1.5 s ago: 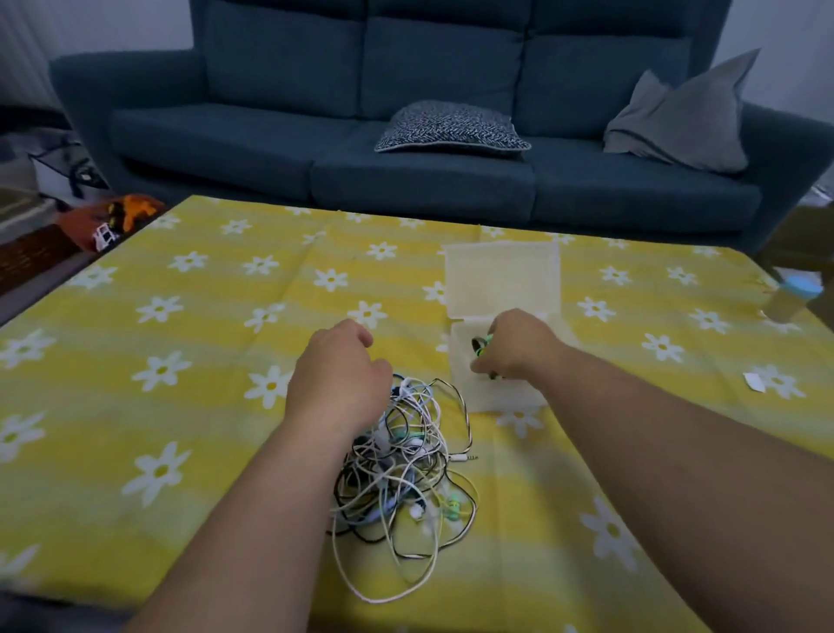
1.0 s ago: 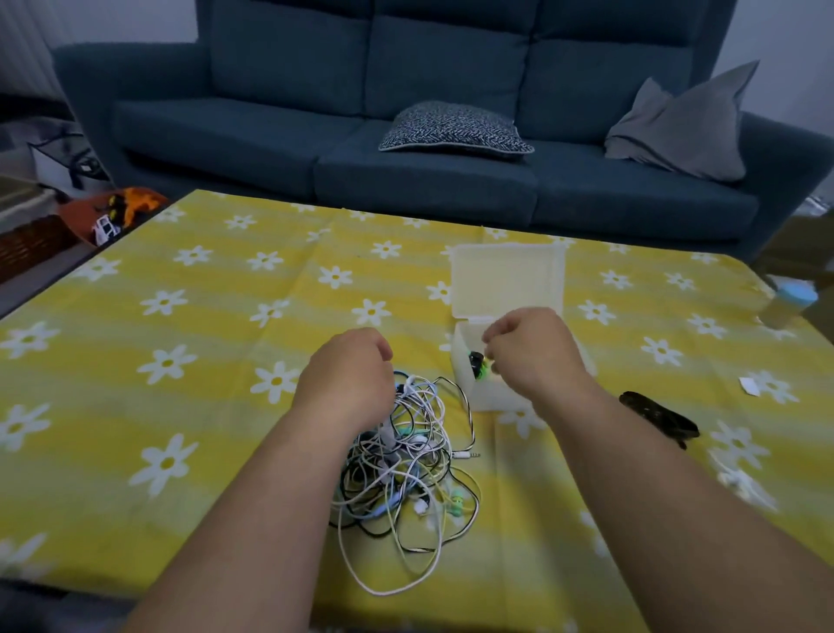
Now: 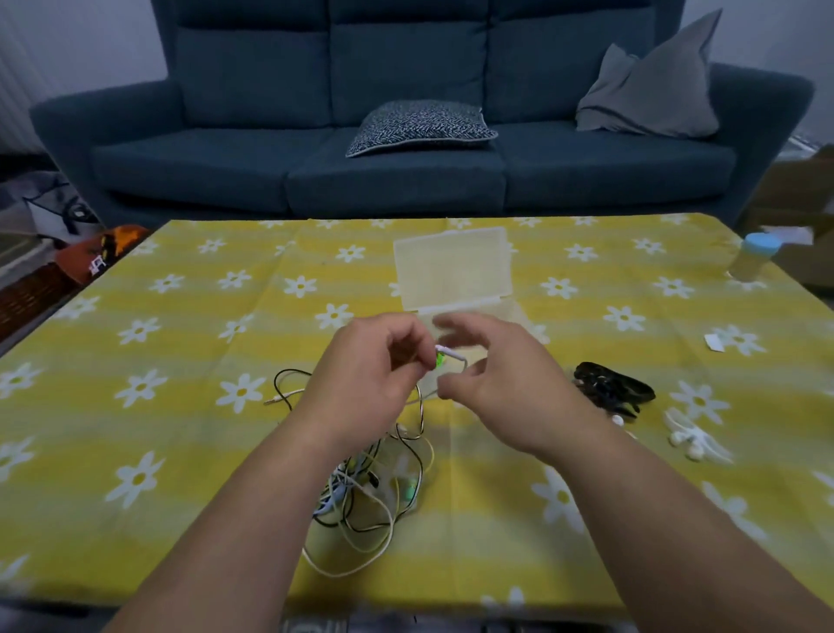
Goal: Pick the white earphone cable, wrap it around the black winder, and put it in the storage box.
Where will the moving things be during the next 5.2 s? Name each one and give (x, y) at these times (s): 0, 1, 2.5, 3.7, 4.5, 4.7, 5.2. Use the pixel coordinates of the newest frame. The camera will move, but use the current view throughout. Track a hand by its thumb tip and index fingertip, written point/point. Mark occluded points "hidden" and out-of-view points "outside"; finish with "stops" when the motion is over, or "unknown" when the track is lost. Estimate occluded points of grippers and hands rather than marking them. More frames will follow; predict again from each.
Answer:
tangled bunch of earphone cables: (365, 463) (334, 441) (335, 444) (333, 446) (335, 451) (332, 453) (335, 446)
white earphone cable: (437, 355) (444, 371) (496, 332) (520, 432) (520, 473) (514, 466) (490, 399)
left hand: (420, 365)/(434, 361) (387, 379)/(389, 399) (367, 394)/(360, 421) (393, 415)/(391, 436) (402, 402)/(420, 406) (409, 400)/(423, 385) (374, 369)/(384, 361)
right hand: (440, 376)/(424, 333) (541, 382)/(541, 376) (646, 242)/(655, 267) (543, 274)/(574, 325) (442, 425)/(449, 369) (420, 392)/(424, 403) (470, 294)/(471, 316)

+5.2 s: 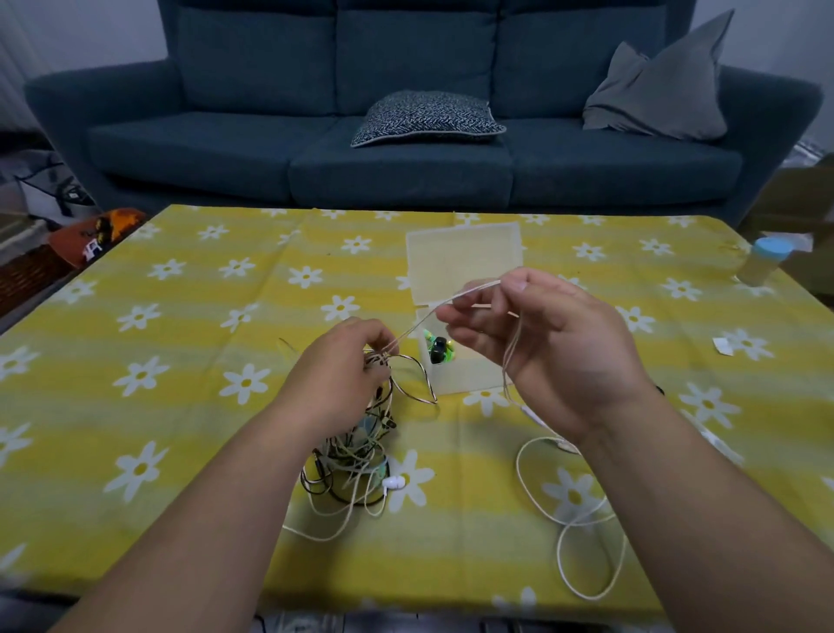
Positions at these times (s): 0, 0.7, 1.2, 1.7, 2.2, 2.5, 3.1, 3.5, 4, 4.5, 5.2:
tangled bunch of earphone cables: (352, 441) (350, 436) (344, 431) (384, 423) stops
white earphone cable: (515, 398) (543, 405) (539, 406) (560, 446) (591, 462) (605, 458) (638, 489) (605, 467) (601, 467) (597, 472) (624, 503)
black cable winder: (607, 394) (607, 394) (607, 394) (607, 394) (607, 394) (607, 394) (607, 394) (607, 394) (595, 396) (591, 401) (514, 404)
left hand: (388, 363)/(398, 355) (388, 374)/(369, 369) (351, 344)/(343, 377) (425, 330)/(405, 276) (521, 323)/(520, 356) (533, 318)/(503, 345) (508, 383)/(492, 401) (515, 416)/(504, 429) (511, 402)/(492, 423) (496, 401)/(496, 414) (491, 351)/(505, 357)
right hand: (496, 289)/(500, 313) (561, 302)/(566, 307) (547, 290)/(552, 302) (508, 315)/(503, 342) (561, 379)/(564, 399) (622, 390)/(625, 413) (743, 445)/(763, 454) (705, 422)/(682, 413) (626, 415)/(618, 379) (613, 428)/(607, 406) (517, 426)/(525, 422)

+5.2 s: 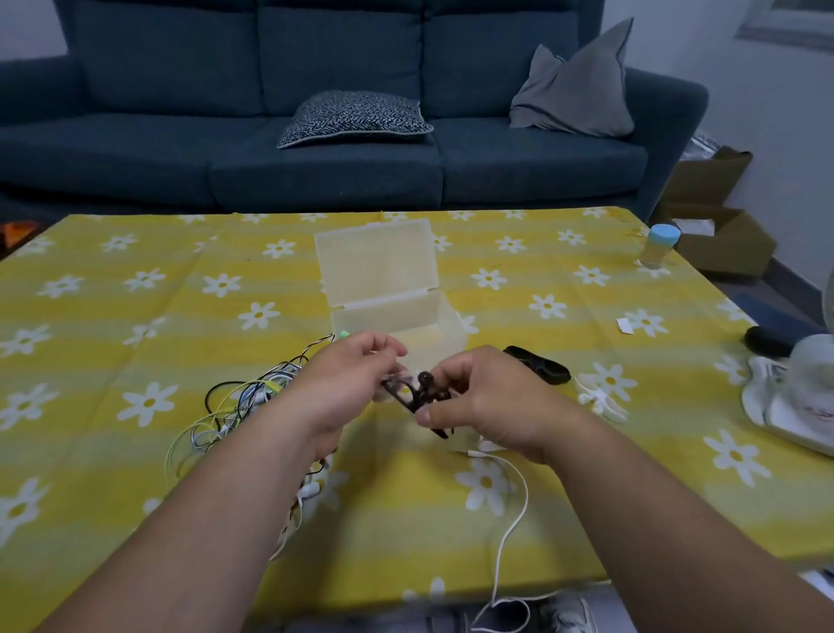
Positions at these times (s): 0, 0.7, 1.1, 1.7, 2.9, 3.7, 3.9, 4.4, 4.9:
white earphone cable: (519, 483) (520, 490) (507, 474) (508, 474) (495, 415) (504, 409) (506, 410) stops
black cable winder: (420, 398) (381, 354) (413, 375) (426, 372) (425, 361) (440, 343) (450, 345) (455, 351) (453, 357)
left hand: (392, 348)/(406, 353) (371, 343)/(363, 333) (402, 371)/(412, 344) (410, 349)/(419, 346) (408, 369)/(426, 346) (432, 354)/(446, 307) (443, 362)/(452, 313) (453, 377)/(459, 318) (446, 363)/(452, 344)
right hand: (414, 420)/(423, 415) (477, 348)/(443, 339) (448, 359)/(429, 358) (451, 341)/(440, 339) (461, 320)/(452, 315) (483, 311)/(477, 301) (488, 310)/(484, 298) (486, 311)/(482, 301) (486, 316)/(480, 306)

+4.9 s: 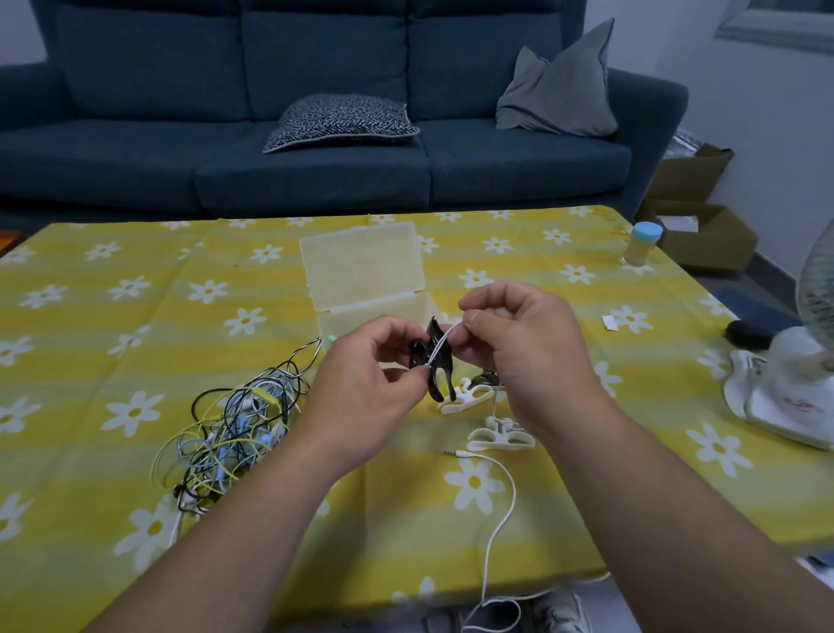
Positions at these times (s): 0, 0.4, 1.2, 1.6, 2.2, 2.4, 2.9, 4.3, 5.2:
white earphone cable: (494, 411) (496, 416) (497, 462) (491, 455) (493, 453) (495, 452) (497, 442) (502, 414) (491, 436)
black cable winder: (435, 359) (434, 365) (432, 343) (401, 331) (402, 327) (399, 322) (392, 323) (417, 371) (388, 337)
left hand: (429, 365)/(434, 346) (425, 364)/(435, 349) (418, 349)/(428, 328) (393, 334)/(390, 315) (394, 334)/(391, 316) (389, 326)/(385, 307) (387, 330)/(390, 303) (410, 375)/(424, 347) (381, 346)/(383, 316)
right hand: (468, 317)/(461, 308) (465, 317)/(456, 312) (442, 346)/(440, 352) (407, 359)/(412, 389) (423, 354)/(423, 378) (426, 346)/(420, 365) (422, 351)/(415, 375) (441, 326)/(443, 356) (406, 365)/(401, 396)

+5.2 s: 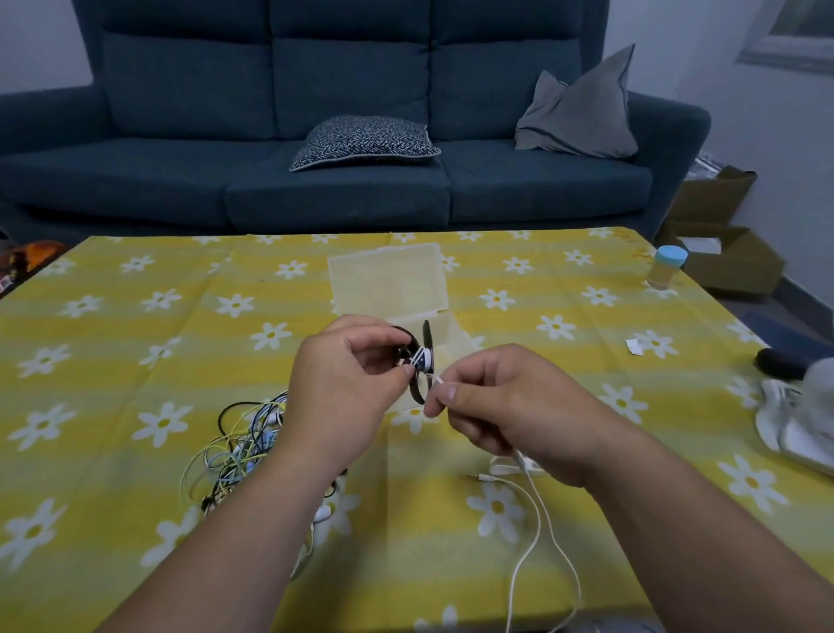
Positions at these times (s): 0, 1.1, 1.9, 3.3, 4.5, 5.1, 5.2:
white earphone cable: (521, 463) (499, 477) (462, 389) (417, 350) (470, 389) (418, 344) (417, 344)
black cable winder: (418, 359) (401, 348) (453, 392) (410, 350) (460, 389) (409, 342) (408, 342)
left hand: (410, 368)/(414, 339) (396, 358)/(388, 330) (445, 412)/(453, 373) (402, 348)/(407, 327) (447, 388)/(468, 363) (400, 344)/(407, 316) (400, 344)/(407, 316)
right hand: (437, 388)/(432, 419) (417, 394)/(406, 418) (477, 351)/(465, 360) (422, 412)/(420, 447) (477, 340)/(505, 358) (431, 378)/(420, 416) (423, 391)/(409, 429)

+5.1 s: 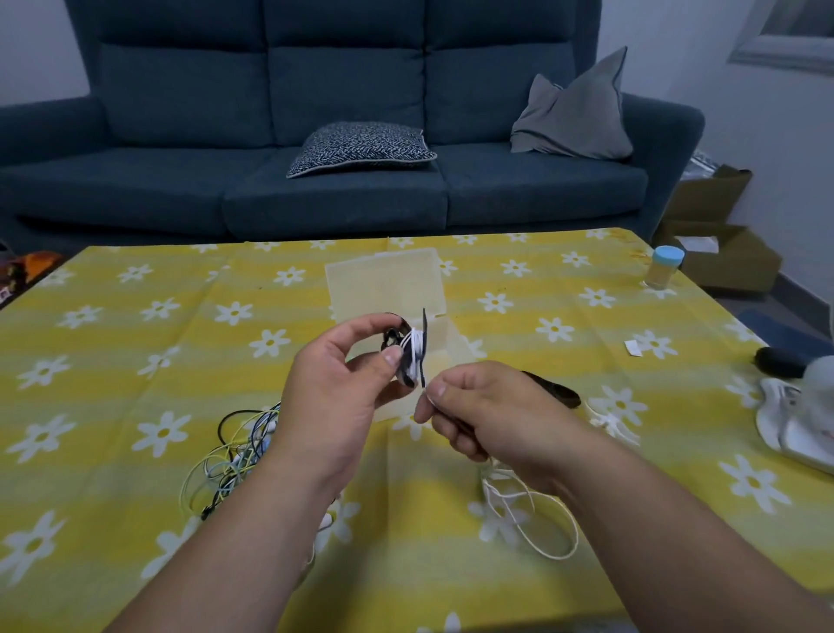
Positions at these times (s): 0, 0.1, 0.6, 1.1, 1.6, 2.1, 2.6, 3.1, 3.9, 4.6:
white earphone cable: (416, 350) (415, 350) (443, 381) (456, 397) (400, 343) (406, 356) (398, 355) (355, 335) (434, 336) (438, 368)
black cable winder: (407, 348) (406, 348) (432, 380) (445, 395) (389, 339) (398, 353) (391, 355) (347, 328) (424, 330) (429, 366)
left hand: (398, 350)/(404, 323) (398, 350)/(404, 323) (421, 382)/(441, 354) (434, 398)/(455, 373) (379, 342)/(384, 319) (389, 351)/(399, 321) (387, 352)/(394, 327) (342, 329)/(347, 303) (407, 340)/(428, 310) (417, 365)/(441, 342)
right hand: (430, 384)/(419, 422) (422, 397)/(408, 436) (461, 361)/(462, 385) (467, 352)/(481, 376) (416, 395)/(399, 430) (426, 380)/(425, 418) (465, 331)/(441, 361) (580, 270)/(613, 322) (459, 404)/(411, 360) (476, 314)/(473, 351)

